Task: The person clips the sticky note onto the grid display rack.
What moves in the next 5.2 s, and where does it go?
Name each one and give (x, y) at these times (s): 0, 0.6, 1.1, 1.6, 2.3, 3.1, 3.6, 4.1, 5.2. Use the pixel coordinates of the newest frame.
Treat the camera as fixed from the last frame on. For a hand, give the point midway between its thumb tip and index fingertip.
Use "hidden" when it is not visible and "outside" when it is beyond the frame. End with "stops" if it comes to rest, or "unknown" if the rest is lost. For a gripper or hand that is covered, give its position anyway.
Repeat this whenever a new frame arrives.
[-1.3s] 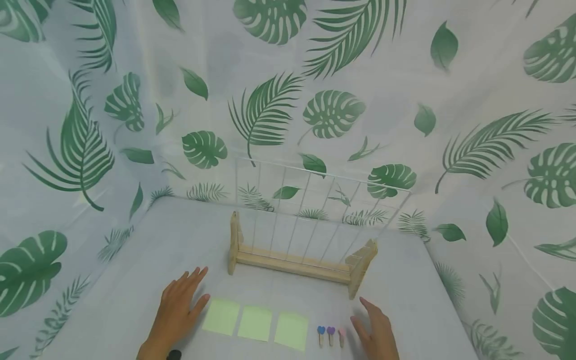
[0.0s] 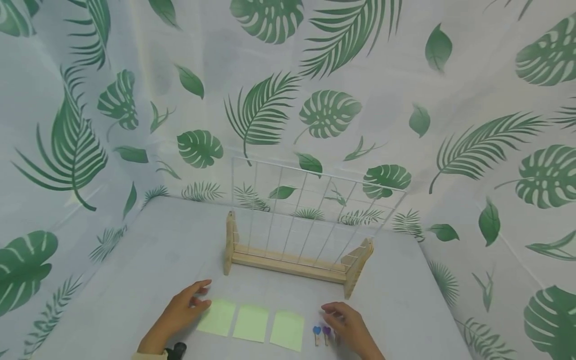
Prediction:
light green sticky note: (217, 317) (217, 317) (217, 317) (217, 318) (216, 317) (215, 308) (218, 303) (220, 299) (220, 290)
blue heart clothespin: (317, 334) (317, 334) (317, 334) (316, 334) (316, 325) (321, 307) (321, 303) (319, 298) (323, 285)
left hand: (223, 290) (223, 296) (223, 303) (223, 302) (219, 297) (218, 288) (221, 285) (223, 281) (222, 270)
right hand: (332, 311) (326, 317) (326, 325) (326, 326) (328, 320) (332, 304) (331, 300) (328, 295) (331, 281)

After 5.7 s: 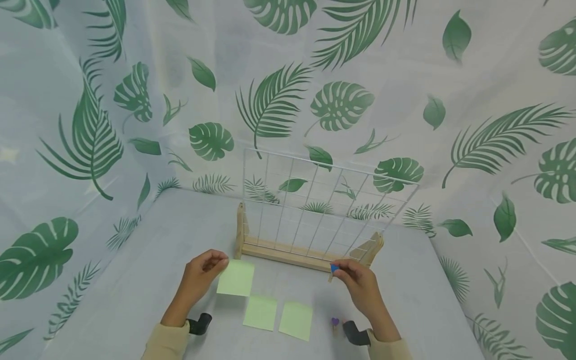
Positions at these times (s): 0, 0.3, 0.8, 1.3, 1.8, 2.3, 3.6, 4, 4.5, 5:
light green sticky note: (236, 278) (237, 277) (238, 275) (240, 271) (242, 266) (246, 259) (253, 252) (255, 250) (258, 245) (262, 241)
blue heart clothespin: (333, 271) (333, 269) (331, 265) (330, 261) (331, 257) (326, 254) (315, 249) (312, 248) (309, 244) (309, 237)
left hand: (238, 259) (239, 258) (240, 257) (242, 251) (243, 246) (246, 240) (254, 232) (256, 229) (258, 224) (261, 221)
right hand: (342, 269) (341, 266) (340, 263) (338, 260) (338, 256) (333, 252) (324, 247) (319, 246) (318, 241) (318, 235)

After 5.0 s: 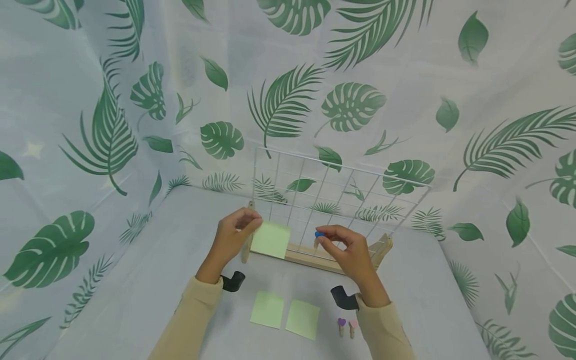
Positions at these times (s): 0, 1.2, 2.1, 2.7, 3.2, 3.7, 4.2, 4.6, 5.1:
light green sticky note: (271, 240) (275, 225) (276, 216) (278, 211) (279, 209) (281, 206) (282, 203) (283, 199) (283, 194)
blue heart clothespin: (319, 237) (311, 225) (302, 215) (302, 211) (303, 207) (304, 203) (302, 198) (302, 193) (301, 188)
left hand: (271, 219) (274, 206) (274, 197) (275, 193) (276, 191) (278, 188) (279, 183) (281, 181) (281, 175)
right hand: (327, 235) (322, 222) (313, 213) (313, 208) (313, 204) (315, 200) (314, 195) (314, 189) (313, 185)

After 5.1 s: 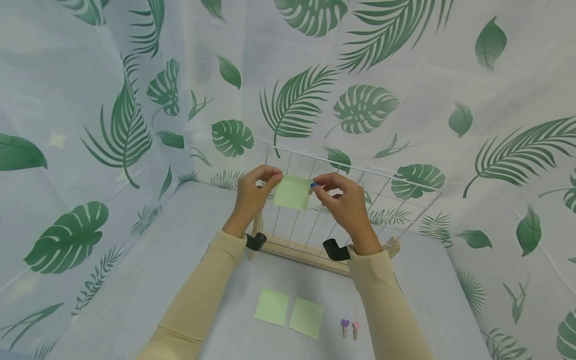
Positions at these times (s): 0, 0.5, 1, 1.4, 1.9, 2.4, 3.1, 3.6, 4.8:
blue heart clothespin: (311, 188) (310, 182) (310, 175) (303, 171) stops
left hand: (292, 175) (292, 172) (293, 171) (294, 170) (294, 169) (293, 170) (285, 182) (278, 200) (283, 221)
right hand: (324, 186) (322, 180) (324, 173) (316, 169) (310, 166) (316, 169) (327, 194) (342, 210) (354, 230)

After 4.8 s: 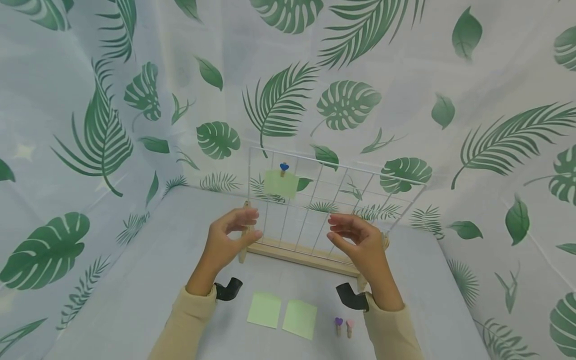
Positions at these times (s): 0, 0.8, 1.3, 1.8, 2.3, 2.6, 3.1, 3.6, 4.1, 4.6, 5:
left hand: (268, 222) (271, 235) (273, 242) (272, 249) (272, 256) (272, 261) (272, 265) (272, 268) (271, 272) (271, 276) (270, 279)
right hand: (339, 228) (346, 244) (348, 252) (350, 259) (352, 266) (351, 269) (351, 275) (351, 280) (350, 284) (349, 292) (350, 297)

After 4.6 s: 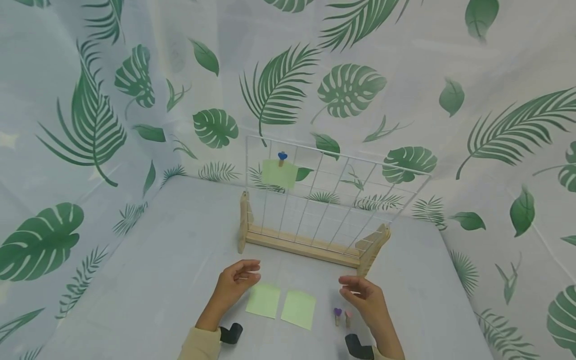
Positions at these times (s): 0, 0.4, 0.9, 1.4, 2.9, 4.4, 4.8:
purple heart clothespin: (337, 315) (337, 315) (337, 315) (337, 315) (336, 314) (343, 296) (344, 292)
left hand: (270, 268) (269, 271) (268, 274) (267, 276) (264, 282) (262, 276) (264, 274)
right hand: (349, 284) (350, 289) (348, 295) (348, 300) (347, 307) (352, 292) (353, 288)

